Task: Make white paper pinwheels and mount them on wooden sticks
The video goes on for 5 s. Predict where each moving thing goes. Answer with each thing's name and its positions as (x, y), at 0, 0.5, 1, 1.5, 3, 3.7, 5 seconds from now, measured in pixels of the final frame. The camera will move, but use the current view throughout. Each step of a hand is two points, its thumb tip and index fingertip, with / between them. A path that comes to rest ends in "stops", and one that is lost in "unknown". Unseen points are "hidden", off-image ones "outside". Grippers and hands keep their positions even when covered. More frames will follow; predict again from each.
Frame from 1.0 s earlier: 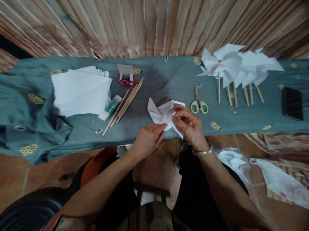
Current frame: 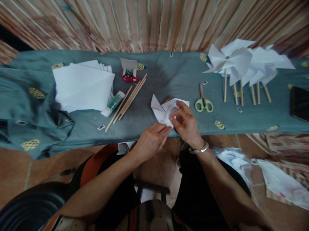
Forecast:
white folded paper pinwheel: (168, 114) (167, 114) (167, 114) (167, 115) (167, 114) (170, 115) (173, 118)
left hand: (168, 135)/(172, 130) (167, 135)/(171, 131) (168, 135)/(171, 131) (167, 135)/(171, 132) (159, 123)/(162, 120) (158, 118)/(162, 115) (171, 139)/(173, 134)
right hand: (170, 118)/(170, 118) (170, 118)/(169, 118) (170, 118)/(170, 117) (171, 119)/(170, 118) (175, 127)/(165, 115) (189, 115)/(182, 103) (186, 131)/(186, 123)

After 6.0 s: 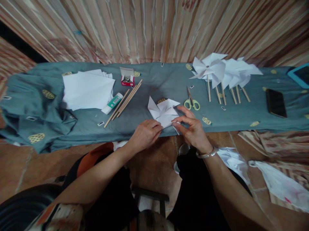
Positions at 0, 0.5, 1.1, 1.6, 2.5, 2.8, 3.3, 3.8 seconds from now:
right hand: (173, 123)/(172, 123) (167, 118)/(167, 120) (164, 118)/(165, 119) (165, 117)/(166, 118) (165, 118)/(164, 118) (165, 118)/(162, 117) (164, 120)/(159, 119) (167, 123)/(161, 118)

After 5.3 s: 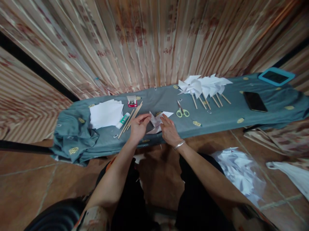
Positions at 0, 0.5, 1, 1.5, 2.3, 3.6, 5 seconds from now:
left hand: (150, 118)/(151, 116) (145, 111)/(144, 108) (151, 112)/(151, 110) (152, 112)/(152, 110) (148, 117)/(147, 114) (143, 116)/(155, 118) (157, 124)/(155, 121)
right hand: (163, 129)/(159, 129) (163, 129)/(159, 129) (163, 129)/(159, 129) (164, 130)/(160, 127) (168, 130)/(163, 119) (159, 129)/(159, 126) (165, 121)/(167, 113)

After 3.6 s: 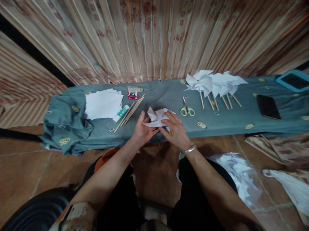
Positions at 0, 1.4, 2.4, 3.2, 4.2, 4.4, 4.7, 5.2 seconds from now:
white folded paper pinwheel: (158, 119) (161, 118) (158, 121) (154, 119) (153, 120) (153, 121) (152, 119) (115, 102)
left hand: (143, 111)/(157, 115) (159, 122)/(156, 118) (158, 125)/(154, 123) (155, 120)/(151, 118) (154, 123)/(153, 121) (154, 123)/(153, 121) (153, 122)/(152, 121) (114, 104)/(111, 103)
right hand: (160, 127)/(160, 123) (168, 120)/(171, 110) (164, 123)/(166, 112) (161, 125)/(164, 113) (155, 124)/(158, 115) (154, 123)/(158, 116) (154, 119)/(157, 113) (153, 116)/(152, 117)

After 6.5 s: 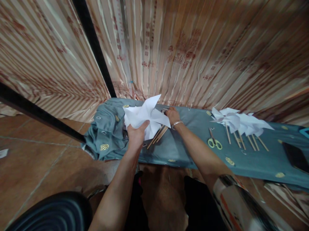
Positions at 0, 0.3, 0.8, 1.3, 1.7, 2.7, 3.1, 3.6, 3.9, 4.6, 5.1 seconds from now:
white folded paper pinwheel: (149, 117) (149, 117) (150, 117) (150, 117) (154, 118) (172, 122) (172, 122) (172, 122) (172, 123) (180, 128) (189, 130)
small metal thumbtack: hidden hidden hidden hidden (178, 127) (192, 141) (193, 138) (190, 141) (190, 141) (196, 137) (203, 134)
left hand: (150, 120)/(144, 116) (150, 120)/(145, 116) (151, 120)/(145, 116) (151, 120)/(145, 115) (155, 121)/(149, 116) (173, 124)/(168, 121) (173, 125)/(167, 121) (173, 125)/(167, 121) (173, 125)/(166, 120) (181, 131)/(176, 128) (190, 133)/(186, 130)

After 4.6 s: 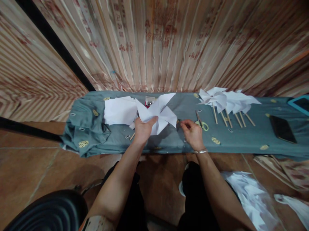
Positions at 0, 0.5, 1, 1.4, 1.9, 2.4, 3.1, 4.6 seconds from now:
white folded paper pinwheel: (158, 114) (167, 115) (169, 117) (169, 117) (170, 118) (170, 118) (170, 119) (167, 117)
small metal thumbtack: (180, 123) (178, 117) (172, 121) (172, 120) (173, 120) (172, 121) stops
left hand: (159, 117)/(154, 116) (168, 118)/(164, 116) (171, 120)/(168, 118) (170, 120)/(168, 118) (171, 121)/(168, 119) (170, 121)/(167, 120) (171, 122)/(167, 120) (170, 122)/(165, 119)
right hand: (182, 123)/(180, 124) (181, 119)/(179, 118) (174, 123)/(175, 123) (175, 122)/(177, 123) (175, 122)/(177, 123) (174, 123)/(176, 124) (174, 123)/(177, 124) (173, 124)/(173, 125)

